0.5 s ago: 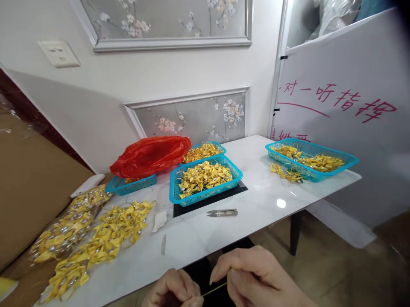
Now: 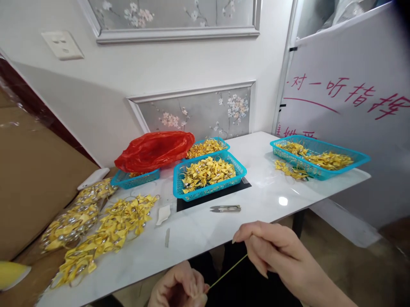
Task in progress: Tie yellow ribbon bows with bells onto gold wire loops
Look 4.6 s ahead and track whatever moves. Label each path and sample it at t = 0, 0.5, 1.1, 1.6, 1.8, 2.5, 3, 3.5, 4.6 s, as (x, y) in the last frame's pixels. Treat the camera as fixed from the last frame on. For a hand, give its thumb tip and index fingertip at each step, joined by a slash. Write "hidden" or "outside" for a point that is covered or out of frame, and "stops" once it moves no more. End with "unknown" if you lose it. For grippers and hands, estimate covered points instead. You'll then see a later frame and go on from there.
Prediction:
yellow ribbon bow with bell and gold loop: hidden hidden hidden (186, 169) (200, 187) (209, 263) (208, 286) (207, 287) (205, 277)
right hand: (248, 233)/(228, 244) (255, 225)/(240, 227) (268, 207)/(258, 199) unknown

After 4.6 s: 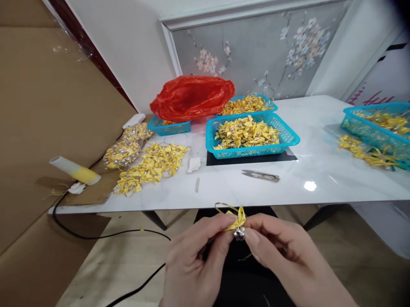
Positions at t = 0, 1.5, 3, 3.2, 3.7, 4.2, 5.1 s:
yellow ribbon bow with bell and gold loop: (238, 223) (241, 224) (240, 234) (238, 238) (221, 217) (207, 208) (215, 211)
left hand: (234, 228)/(238, 221) (222, 236)/(235, 222) (242, 256)/(240, 222) (244, 255)/(246, 234) (216, 225)/(213, 213) (215, 232)/(199, 211) (213, 225)/(209, 205)
right hand: (242, 230)/(231, 242) (248, 219)/(252, 242) (250, 230)/(251, 252) (245, 229)/(250, 252) (264, 221)/(246, 215) (241, 210)/(226, 217) (241, 216)/(228, 225)

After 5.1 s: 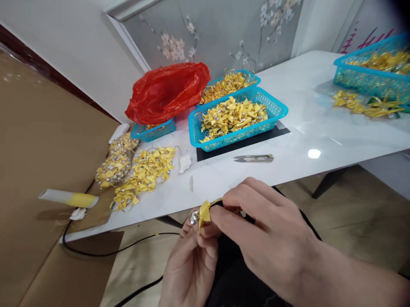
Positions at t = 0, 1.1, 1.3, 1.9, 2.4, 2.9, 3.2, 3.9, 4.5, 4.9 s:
yellow ribbon bow with bell and gold loop: (202, 214) (210, 225) (213, 225) (207, 226) (208, 227) (217, 225) (214, 224) (208, 221) (218, 227) (215, 230)
left hand: (208, 225)/(199, 208) (207, 232)/(202, 227) (207, 232)/(204, 228) (207, 232)/(205, 223) (206, 230)/(205, 223) (212, 229)/(211, 222) (214, 229)/(212, 219) (200, 222)/(210, 224) (224, 234)/(224, 224) (221, 243)/(212, 220)
right hand: (223, 220)/(214, 229) (230, 213)/(217, 231) (228, 214)/(215, 231) (228, 222)/(207, 237) (232, 222)/(212, 237) (236, 215)/(223, 212) (232, 229)/(218, 239) unknown

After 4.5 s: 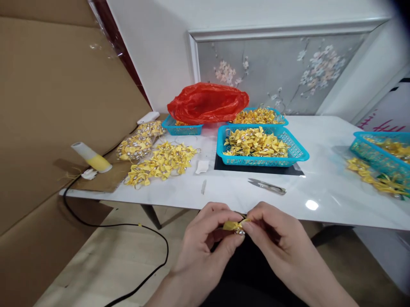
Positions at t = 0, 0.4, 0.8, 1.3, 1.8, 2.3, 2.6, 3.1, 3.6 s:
yellow thread with needle: (257, 230) (258, 231) (259, 232) (250, 235) (251, 242) (252, 251) (253, 250) (250, 262) (249, 259)
yellow ribbon bow with bell and gold loop: (236, 227) (237, 226) (240, 227) (235, 232) (242, 238) (240, 237) (240, 239) stops
left hand: (241, 234)/(248, 224) (242, 239)/(243, 215) (243, 238)/(248, 226) (237, 238)/(246, 229) (237, 241)/(248, 237) (241, 249)/(246, 233) (236, 245)/(243, 228) (232, 242)/(243, 233) (228, 240)/(241, 234)
right hand: (246, 223)/(247, 237) (247, 222)/(248, 237) (274, 220)/(262, 220) (257, 232)/(251, 231) (252, 237)/(245, 244) (273, 243)/(255, 228) (274, 248)/(254, 248) (268, 249)/(253, 252) (266, 247)/(251, 247)

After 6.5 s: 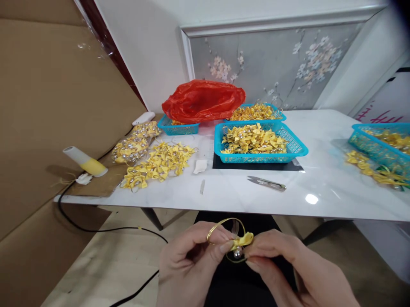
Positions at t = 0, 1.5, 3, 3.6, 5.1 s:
yellow thread with needle: (236, 262) (260, 268) (230, 285) (253, 235) (242, 254)
yellow ribbon bow with bell and gold loop: (240, 244) (233, 261) (241, 260) (242, 247) (233, 250)
left hand: (229, 243)/(231, 250) (223, 252)/(218, 255) (238, 244)/(231, 251) (240, 230)/(231, 235) (232, 238)/(227, 242)
right hand: (255, 253)/(251, 258) (233, 244)/(224, 242) (242, 213)/(247, 224) (259, 208)/(257, 215) (249, 255)/(239, 259)

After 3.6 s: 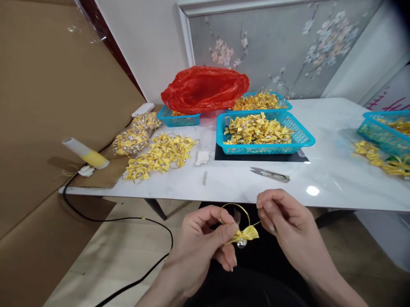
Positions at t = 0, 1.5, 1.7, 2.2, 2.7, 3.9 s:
yellow thread with needle: (256, 224) (244, 242) (244, 247) (248, 230) (244, 232) hidden
yellow ribbon bow with bell and gold loop: (244, 235) (235, 239) (236, 238) (237, 231) (238, 253) (246, 265)
left hand: (243, 220)/(233, 225) (235, 227)/(230, 231) (234, 226)/(231, 233) (235, 228)/(235, 231) (238, 242)/(234, 240) (245, 253)/(242, 266)
right hand: (262, 198)/(260, 205) (251, 243)/(241, 247) (239, 256)/(234, 245) (240, 234)/(240, 241) (258, 209)/(253, 197) (249, 197)/(250, 208)

